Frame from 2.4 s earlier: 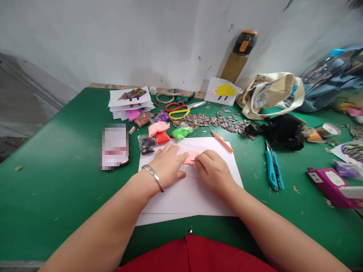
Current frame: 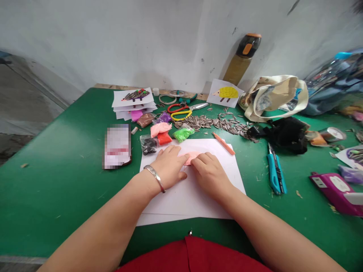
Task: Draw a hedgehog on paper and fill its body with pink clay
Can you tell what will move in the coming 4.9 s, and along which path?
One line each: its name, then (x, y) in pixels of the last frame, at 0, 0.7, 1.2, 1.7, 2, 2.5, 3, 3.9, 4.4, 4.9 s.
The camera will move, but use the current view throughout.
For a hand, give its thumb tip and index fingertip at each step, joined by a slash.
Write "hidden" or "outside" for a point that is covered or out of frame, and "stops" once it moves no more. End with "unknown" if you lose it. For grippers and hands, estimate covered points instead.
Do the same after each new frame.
left hand: (185, 174)/(187, 164) (184, 174)/(187, 164) (185, 175)/(187, 164) (148, 145)/(143, 132) (147, 148)/(144, 139) (142, 143)/(141, 136) (191, 177)/(191, 163) stops
right hand: (199, 166)/(193, 169) (199, 166)/(193, 169) (198, 165)/(194, 169) (199, 163)/(196, 169) (201, 162)/(197, 168) (201, 162)/(198, 167) (201, 162)/(199, 167) (199, 163)/(198, 168) (202, 162)/(200, 168) (201, 164)/(201, 170)

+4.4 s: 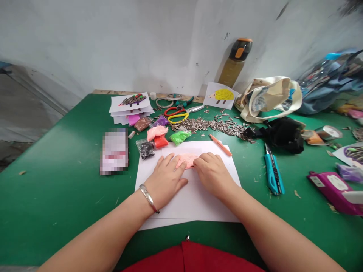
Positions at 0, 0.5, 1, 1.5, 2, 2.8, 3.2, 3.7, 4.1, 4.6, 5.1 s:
dark sunflower seed: (193, 166) (193, 167) (193, 166) (192, 167) (193, 165) (193, 164) (195, 159) (187, 170) (190, 171) (196, 162) (196, 160)
left hand: (185, 180)/(185, 165) (185, 180)/(186, 165) (185, 180)/(186, 165) (186, 180)/(185, 165) (189, 182)/(187, 165) (190, 182)/(188, 163) (187, 179)/(186, 166) (183, 181)/(185, 169) (189, 188)/(186, 162) (192, 183)/(185, 159) (191, 182)/(183, 158)
right hand: (198, 165)/(197, 170) (198, 166)/(198, 172) (198, 166)/(197, 171) (196, 166)/(196, 171) (197, 165)/(196, 170) (198, 163)/(196, 169) (201, 160)/(196, 162) (193, 169)/(189, 173) (196, 170)/(190, 174) (201, 162)/(198, 166) (201, 160)/(198, 162)

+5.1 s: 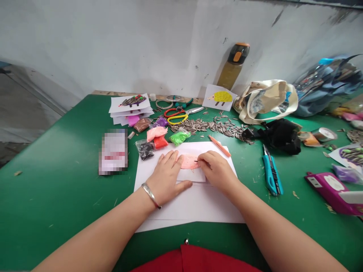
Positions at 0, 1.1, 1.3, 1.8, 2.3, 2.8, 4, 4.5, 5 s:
left hand: (190, 183)/(183, 159) (182, 185)/(178, 161) (183, 185)/(179, 161) (186, 189)/(180, 160) (189, 188)/(181, 161) (188, 188)/(180, 160) (190, 183)/(177, 155) (189, 178)/(176, 155) (184, 177)/(178, 152)

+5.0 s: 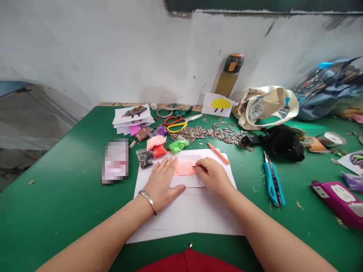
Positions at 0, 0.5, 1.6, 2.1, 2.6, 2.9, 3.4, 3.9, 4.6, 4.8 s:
dark sunflower seed: (193, 166) (194, 167) (195, 167) (182, 173) (184, 175) (185, 174) (185, 176) (186, 174) (184, 174) (182, 175)
left hand: (183, 186)/(177, 161) (178, 185)/(175, 167) (174, 184)/(174, 167) (176, 187)/(176, 169) (176, 188)/(176, 170) (176, 187)/(176, 170) (176, 187)/(176, 170) (177, 187)/(178, 171) (179, 189)/(179, 172) (180, 189)/(179, 172)
right hand: (198, 167)/(196, 170) (200, 167)/(196, 170) (199, 167)/(197, 169) (187, 172)/(184, 177) (189, 174)/(187, 180) (189, 174)/(187, 178) (190, 174)/(187, 180) (190, 174)/(187, 178) (188, 174)/(185, 179) (188, 176)/(185, 180)

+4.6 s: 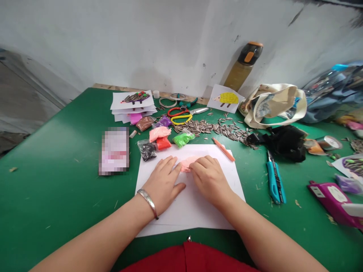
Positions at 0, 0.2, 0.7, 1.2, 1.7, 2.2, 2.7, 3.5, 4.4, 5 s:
right hand: (194, 169)/(190, 173) (193, 170)/(189, 175) (192, 172)/(189, 176) (192, 172)/(190, 176) (191, 173)/(188, 176) (192, 172)/(189, 176) (190, 171)/(188, 175) (191, 170)/(187, 174) (184, 166)/(185, 169) (182, 165)/(184, 170)

